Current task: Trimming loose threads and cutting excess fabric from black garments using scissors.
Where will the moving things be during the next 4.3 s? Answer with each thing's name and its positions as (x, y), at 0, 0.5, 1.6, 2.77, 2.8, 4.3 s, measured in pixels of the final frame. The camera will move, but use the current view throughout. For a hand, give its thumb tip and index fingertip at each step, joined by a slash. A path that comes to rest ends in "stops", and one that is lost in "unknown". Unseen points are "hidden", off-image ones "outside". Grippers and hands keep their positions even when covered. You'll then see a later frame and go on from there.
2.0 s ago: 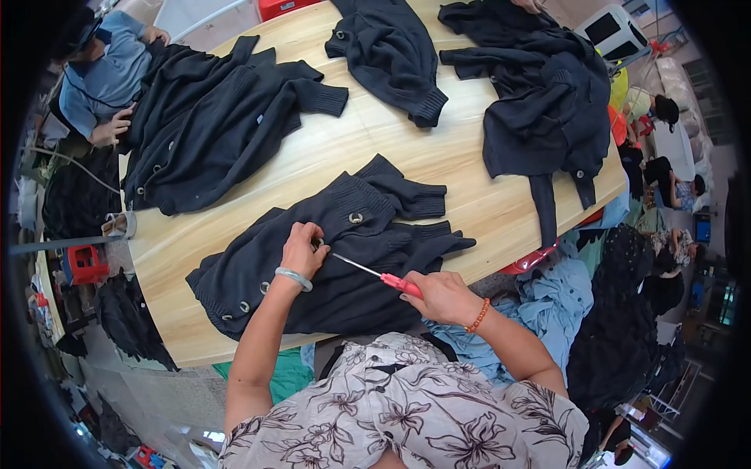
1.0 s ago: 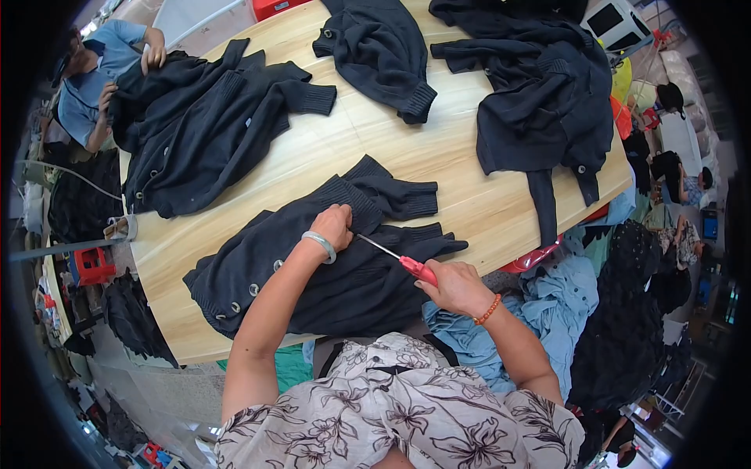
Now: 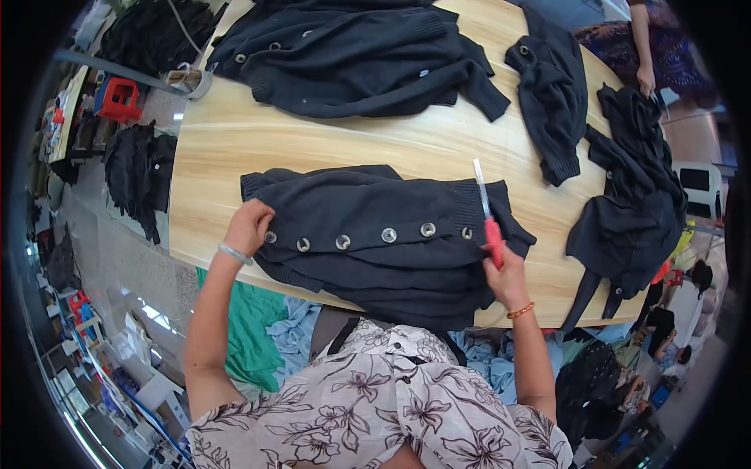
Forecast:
red air blow gun with metal nozzle: (493, 236) (543, 176) (333, 256) (527, 231) (526, 236) (364, 242)
black buttoned cardigan: (375, 240) (374, 222) (376, 201) (378, 196) (380, 195) (369, 194)
left hand: (273, 222)/(274, 213) (272, 171)/(272, 163) (303, 292)/(310, 279) (425, 245)/(429, 211) (441, 251)/(447, 216) (291, 201)/(285, 180)
right hand: (488, 258)/(488, 246) (526, 193)/(527, 188) (335, 293)/(349, 271) (532, 244)/(541, 235) (529, 249)/(538, 236) (374, 259)/(383, 245)

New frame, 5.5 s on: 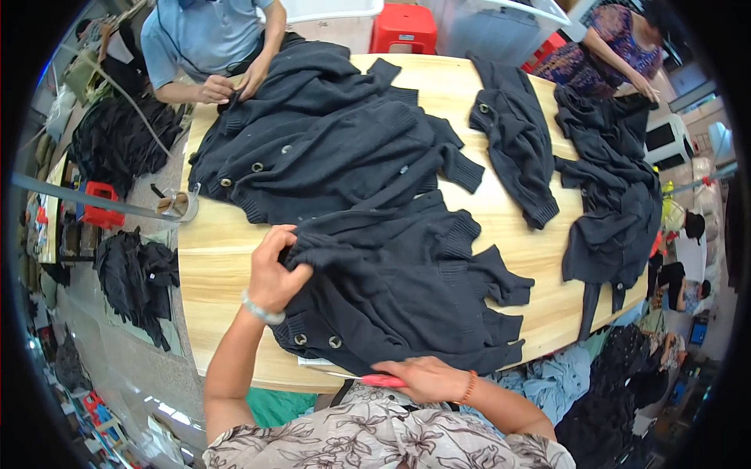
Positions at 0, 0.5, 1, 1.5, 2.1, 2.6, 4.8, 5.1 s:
red air blow gun with metal nozzle: (378, 380) (441, 260) (500, 96) (555, 205) (523, 242) (560, 293) (538, 282) (499, 331)
black buttoned cardigan: (387, 287) (371, 264) (401, 11) (330, 151) stops
black buttoned cardigan: (514, 135) (514, 135) (514, 135) (529, 143) (517, 180) (540, 244) (394, 307) (389, 311)
left hand: (308, 264)/(295, 248) (252, 318)/(174, 264) outside (253, 252)/(239, 234) (465, 292)/(456, 270) (537, 266)/(531, 240) (316, 354)/(318, 350) (331, 344)/(325, 332)
right hand: (398, 386)/(378, 366) (455, 279)/(455, 248) (494, 114)/(488, 93) (537, 213)/(546, 218) (509, 267)/(510, 255) (552, 312)/(544, 305) (542, 297)/(547, 290) (496, 344)/(499, 331)

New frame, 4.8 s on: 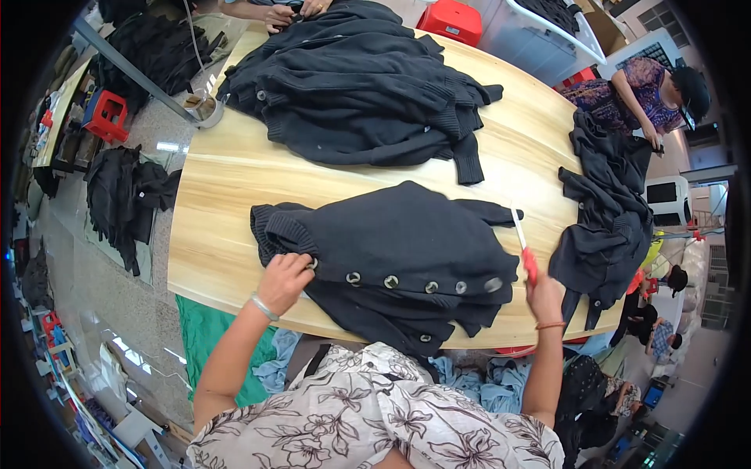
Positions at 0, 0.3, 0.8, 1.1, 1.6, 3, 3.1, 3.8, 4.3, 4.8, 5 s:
red air blow gun with metal nozzle: (529, 264) (489, 296) (385, 321) (413, 330) (419, 323) (470, 320) (477, 324) (480, 331) (489, 334) (501, 340) (509, 329)
black buttoned cardigan: (393, 249) (388, 250) (391, 247) (390, 248) (407, 243) (399, 255) (407, 252) (426, 253) (418, 248) (397, 245) (413, 249)
left hand: (304, 278)/(308, 273) (321, 274)/(319, 257) (317, 270)/(315, 262) (346, 282)/(345, 263) (357, 271)/(357, 266) (411, 284)/(406, 273) (422, 286)/(420, 270) (447, 290)/(451, 280) (454, 287)/(456, 282) (468, 293)/(467, 289) (452, 293)/(457, 287)
right hand: (530, 279)/(536, 274) (484, 309)/(489, 296) (389, 335)/(395, 316) (412, 339)/(415, 323) (420, 337)/(423, 322) (469, 331)/(468, 316) (475, 334)/(474, 319) (479, 342)/(479, 332) (487, 344)/(488, 337) (497, 348)/(499, 341) (499, 335)/(502, 331)

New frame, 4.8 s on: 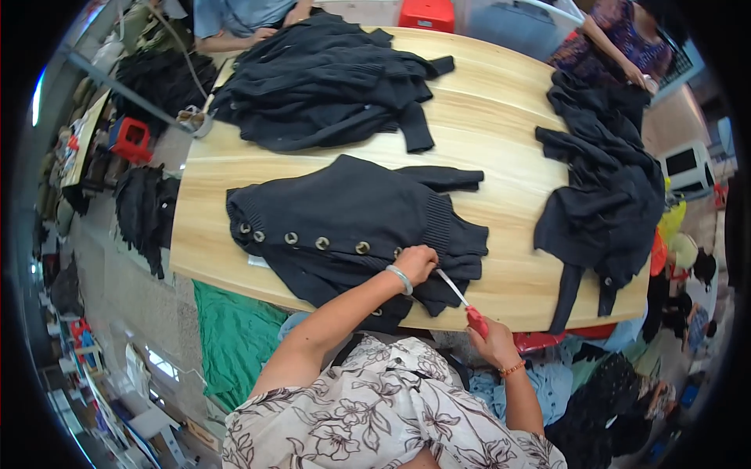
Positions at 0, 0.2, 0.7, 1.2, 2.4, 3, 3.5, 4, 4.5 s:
red air blow gun with metal nozzle: (476, 320) (487, 308) (432, 246) (443, 156) (366, 229) (451, 275) (478, 244) (460, 261) (364, 251)
black buttoned cardigan: (350, 216) (346, 209) (335, 214) (313, 189) (341, 181) (324, 209) (342, 206) (336, 200) (328, 201)
left hand: (434, 266)/(433, 262) (395, 256)/(397, 248) (275, 240)/(282, 224) (255, 163)/(261, 145) (314, 230)/(329, 216) (211, 256)/(218, 252) (264, 207)/(264, 189) (406, 247)/(415, 217) (405, 249)/(414, 220)
right hand: (469, 328)/(475, 322) (473, 314)/(479, 311) (424, 271)/(435, 251) (435, 182)/(446, 167) (354, 249)/(370, 234) (439, 298)/(439, 278) (485, 258)/(490, 262) (462, 272)/(468, 256) (378, 262)/(388, 248)

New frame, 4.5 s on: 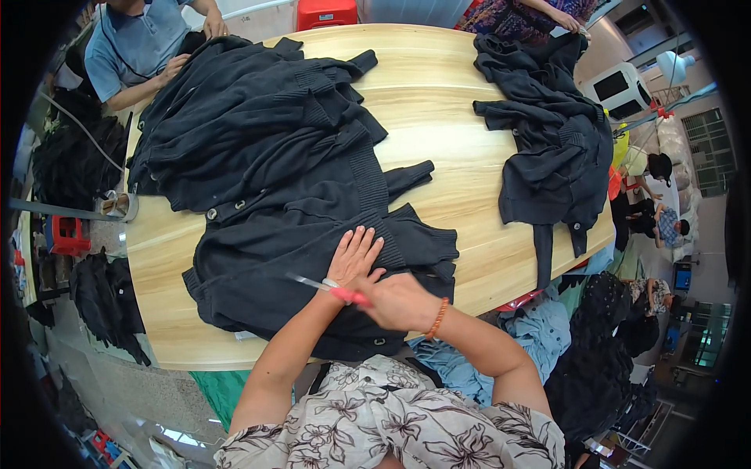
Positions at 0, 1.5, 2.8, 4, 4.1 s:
red air blow gun with metal nozzle: (350, 297) (267, 327) (286, 333) (388, 185) (400, 227)
black buttoned cardigan: (287, 252) (310, 245) (319, 235) (235, 134) (235, 134)
black buttoned cardigan: (358, 338) (358, 338) (358, 338) (358, 338) (289, 288)
left hand: (381, 270)/(380, 239) (227, 317)/(226, 305) (221, 230)/(218, 212) (146, 195)/(138, 180) (211, 291)/(202, 269)
right hand: (368, 302)/(372, 285) (281, 334)/(277, 320) (301, 339)/(283, 319) (372, 193)/(390, 192) (388, 247)/(403, 243)

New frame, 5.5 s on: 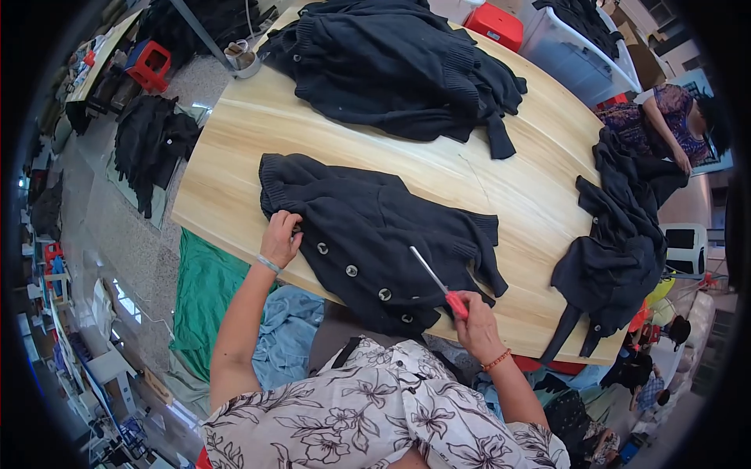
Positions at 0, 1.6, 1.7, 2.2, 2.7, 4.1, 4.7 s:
red air blow gun with metal nozzle: (455, 305) (414, 316) (404, 319) (438, 338) (458, 292) (471, 364) (478, 362)
black buttoned cardigan: (373, 240) (374, 241) (376, 242) (380, 243) (393, 248) (392, 246) (401, 249)
left hand: (299, 235)/(300, 218) (353, 274)/(352, 262) (350, 268)/(351, 262) (385, 288)/(388, 283) (411, 305)/(414, 298) (431, 316)/(429, 312) (387, 271)/(388, 271)
right hand: (456, 315)/(460, 294) (415, 325)/(421, 314) (410, 329)/(416, 318) (445, 350)/(447, 339) (456, 301)/(457, 284) (469, 372)/(475, 369) (473, 367)/(479, 364)

